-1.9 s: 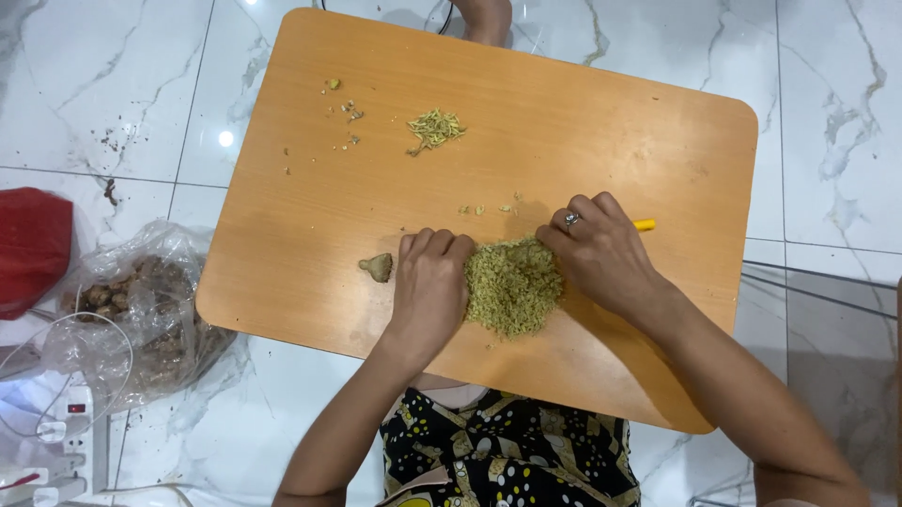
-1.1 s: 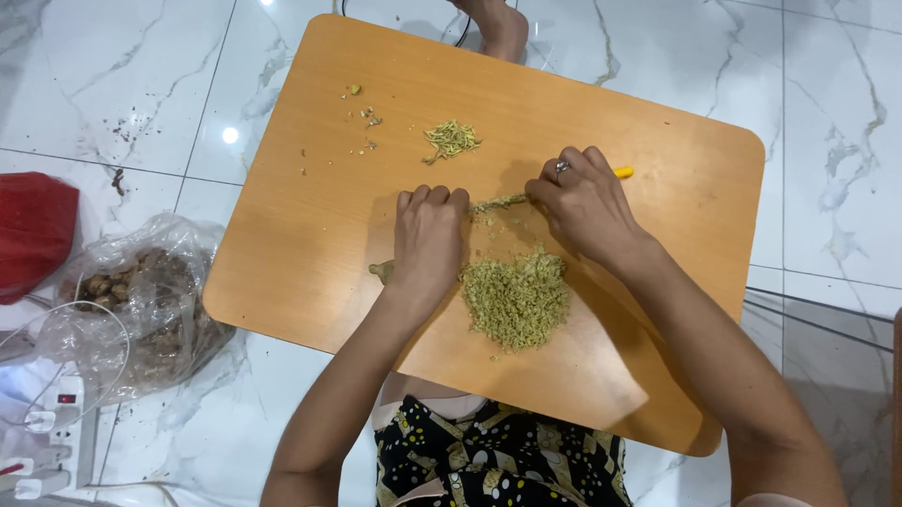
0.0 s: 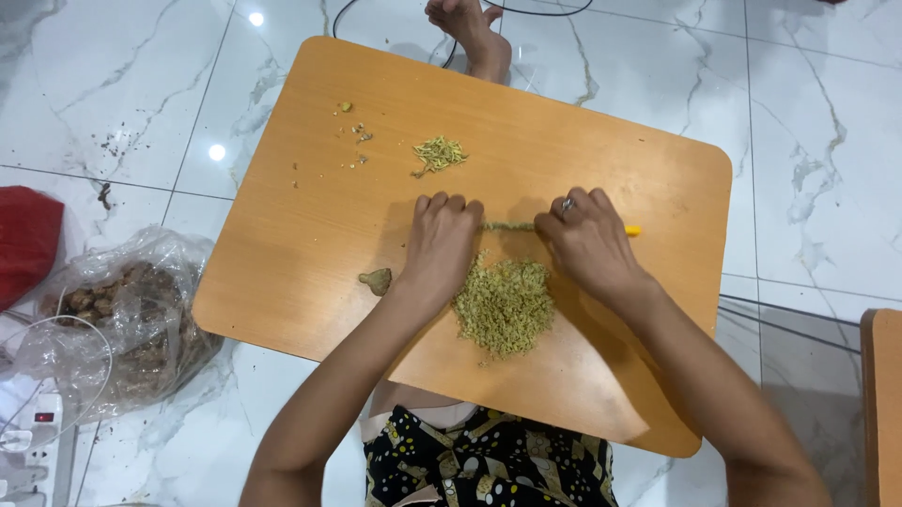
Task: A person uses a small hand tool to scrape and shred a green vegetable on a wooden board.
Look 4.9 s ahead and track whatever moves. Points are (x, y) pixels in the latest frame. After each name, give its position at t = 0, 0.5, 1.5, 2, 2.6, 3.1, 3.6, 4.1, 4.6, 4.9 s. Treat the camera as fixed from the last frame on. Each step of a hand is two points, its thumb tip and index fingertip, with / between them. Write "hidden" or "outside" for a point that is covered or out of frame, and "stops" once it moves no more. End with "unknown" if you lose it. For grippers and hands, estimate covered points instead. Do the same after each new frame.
yellow-handled knife: (545, 228) (574, 276) (566, 266) (565, 263) (570, 208) (565, 243) (571, 256) (568, 253) (563, 264) (563, 263)
left hand: (465, 227)/(471, 228) (479, 263)/(494, 261) (473, 255)/(485, 260) (467, 254)/(482, 255) (484, 201)/(493, 199) (484, 233)/(491, 232) (479, 248)/(493, 252) (469, 243)/(483, 244) (467, 250)/(483, 251) (472, 248)/(484, 254)
right hand: (543, 227)/(544, 230) (579, 268)/(566, 273) (565, 256)/(559, 269) (565, 253)/(556, 263) (567, 204)/(568, 207) (561, 244)/(562, 250) (578, 250)/(566, 256) (578, 240)/(562, 251) (565, 257)/(554, 264) (559, 257)/(552, 262)

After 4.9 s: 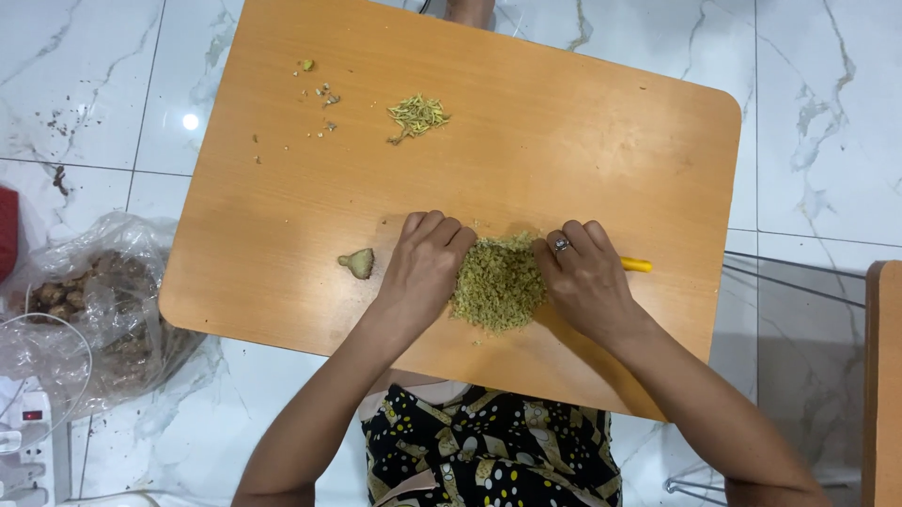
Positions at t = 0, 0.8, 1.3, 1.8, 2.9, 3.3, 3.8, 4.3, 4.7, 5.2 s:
yellow-handled knife: (552, 251) (562, 252) (561, 258) (550, 258) (521, 247) (509, 235) (507, 230) (514, 242) (515, 225) (515, 239)
pile of minced yellow-green vegetable: (498, 283) (503, 291) (501, 291) (499, 286) (476, 285) (475, 277) (486, 284) (492, 286) (504, 290) (498, 291)
left hand: (454, 241)/(468, 246) (463, 235)/(475, 238) (455, 240)/(474, 243) (453, 243)/(465, 248) (419, 268)/(434, 274) (423, 270)/(438, 273) (427, 283)/(438, 276) (431, 285)/(446, 281) (431, 292)/(446, 282) (435, 294)/(454, 290)
right hand: (548, 245)/(541, 250) (553, 243)/(551, 253) (568, 247)/(555, 255) (548, 256)/(542, 261) (522, 233)/(517, 251) (500, 224)/(504, 240) (499, 218)/(502, 237) (505, 230)/(508, 244) (501, 225)/(498, 227) (515, 236)/(502, 243)

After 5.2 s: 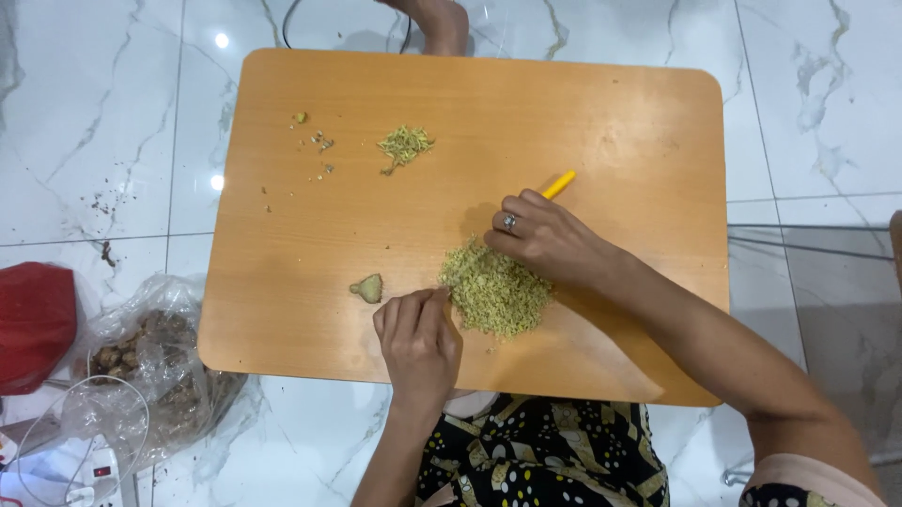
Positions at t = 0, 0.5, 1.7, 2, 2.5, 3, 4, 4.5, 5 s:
yellow-handled knife: (506, 235) (500, 224) (512, 249) (514, 250) (533, 263) (534, 261) (545, 262) (550, 293) (551, 273)
pile of minced yellow-green vegetable: (496, 287) (498, 288) (486, 286) (483, 281) (486, 272) (489, 274) (488, 272) (492, 269) (493, 265)
left hand: (434, 297)/(451, 292) (434, 306)/(440, 289) (439, 306)/(452, 303) (437, 298)/(451, 292) (437, 290)/(449, 287) (436, 280)/(450, 277) (437, 278)/(456, 274) (451, 295)/(463, 297) (445, 287)/(461, 287)
right hand: (508, 232)/(496, 241) (495, 238)/(486, 233) (501, 251)/(507, 257) (499, 246)/(498, 255) (529, 256)/(524, 268) (532, 247)/(531, 263) (547, 251)/(541, 267) (552, 292)/(538, 300) (558, 268)/(554, 285)

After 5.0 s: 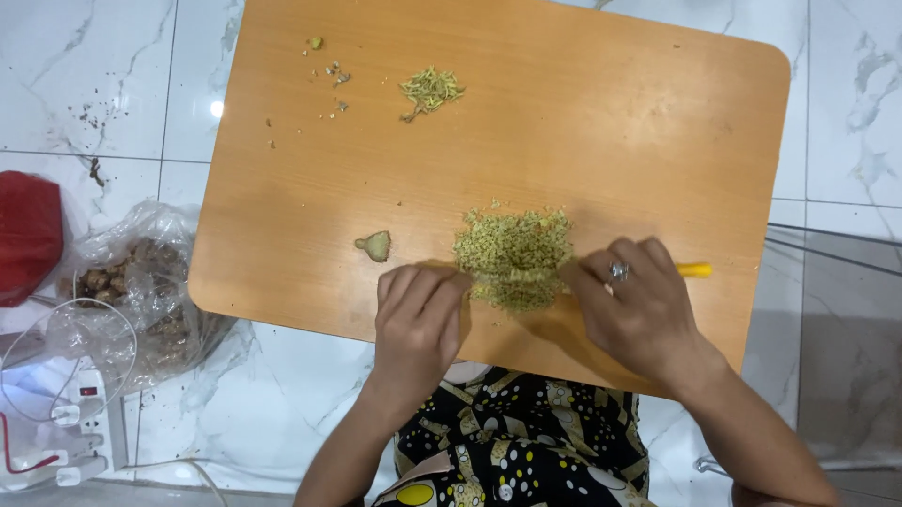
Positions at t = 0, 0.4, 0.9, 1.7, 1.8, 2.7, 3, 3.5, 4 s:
yellow-handled knife: (578, 273) (568, 303) (573, 282) (557, 274) (566, 276) (574, 268) (572, 261) (558, 246) (542, 233)
pile of minced yellow-green vegetable: (514, 258) (513, 262) (504, 262) (501, 251) (502, 249) (511, 250) (513, 248) (501, 255) (494, 252)
right hand: (586, 267)/(578, 284) (573, 302)/(561, 313) (585, 273)/(574, 289) (558, 260)/(552, 279) (566, 260)/(557, 274) (574, 256)/(562, 269) (575, 247)/(568, 269) (541, 232)/(543, 253) (528, 222)/(532, 242)

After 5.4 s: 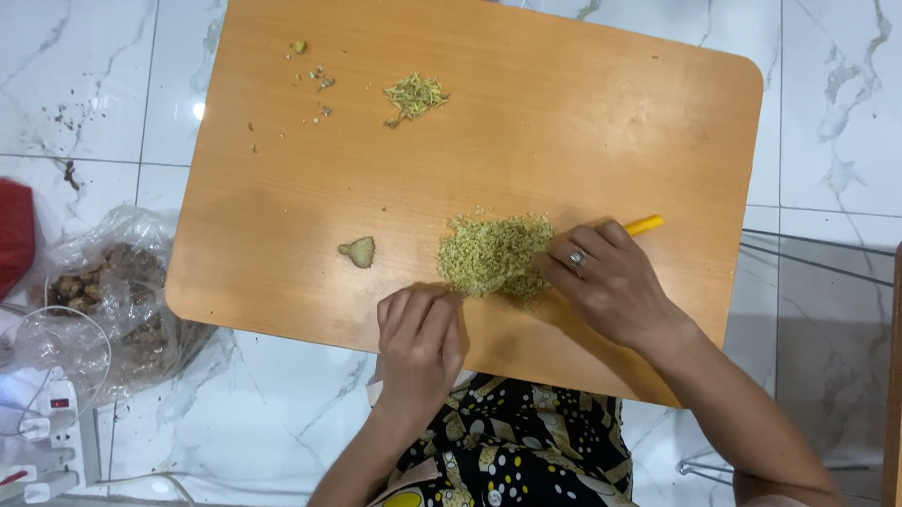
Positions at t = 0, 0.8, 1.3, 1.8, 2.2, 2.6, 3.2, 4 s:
yellow-handled knife: (557, 262) (560, 283) (583, 292) (587, 295) (594, 282) (580, 266) (601, 261) (590, 257)
pile of minced yellow-green vegetable: (495, 256) (496, 255) (508, 256) (507, 254) (518, 260) (508, 260) (520, 262) (518, 266)
left hand: (456, 309)/(463, 294) (450, 283)/(466, 282) (472, 281)/(496, 277) (490, 284)/(500, 290) (489, 293)/(498, 290) (492, 314)/(499, 300) (496, 317)/(500, 302) (498, 315)/(508, 306)
right hand: (545, 272)/(535, 258) (561, 270)/(547, 283) (593, 279)/(579, 294) (575, 287)/(567, 293) (591, 266)/(583, 285) (568, 280)/(563, 272) (588, 271)/(582, 262) (578, 267)/(576, 259)

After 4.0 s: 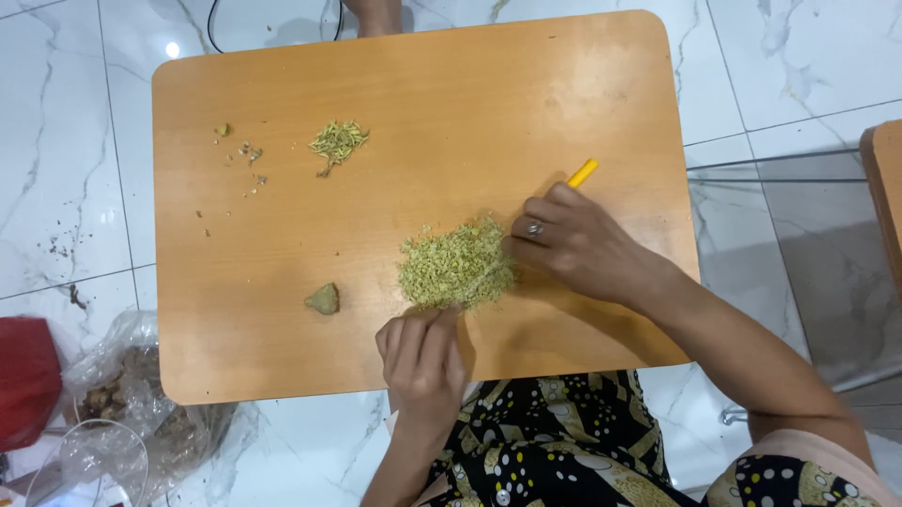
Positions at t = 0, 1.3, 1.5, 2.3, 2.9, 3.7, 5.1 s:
yellow-handled knife: (523, 239) (543, 249) (537, 246) (476, 225) (450, 221) (442, 213) (435, 210)
pile of minced yellow-green vegetable: (457, 266) (454, 268) (455, 266) (435, 265) (441, 272) stops
left hand: (452, 318)/(458, 307) (475, 321)/(478, 308) (476, 322)/(478, 310) (418, 303)/(430, 298) (404, 318)/(404, 303) (394, 303)/(403, 299) (392, 312)/(389, 297)
right hand: (513, 253)/(509, 245) (539, 267)/(525, 260) (536, 270)/(521, 258) (460, 235)/(476, 241) (454, 236)/(444, 232) (429, 220)/(450, 224) (433, 227)/(427, 225)

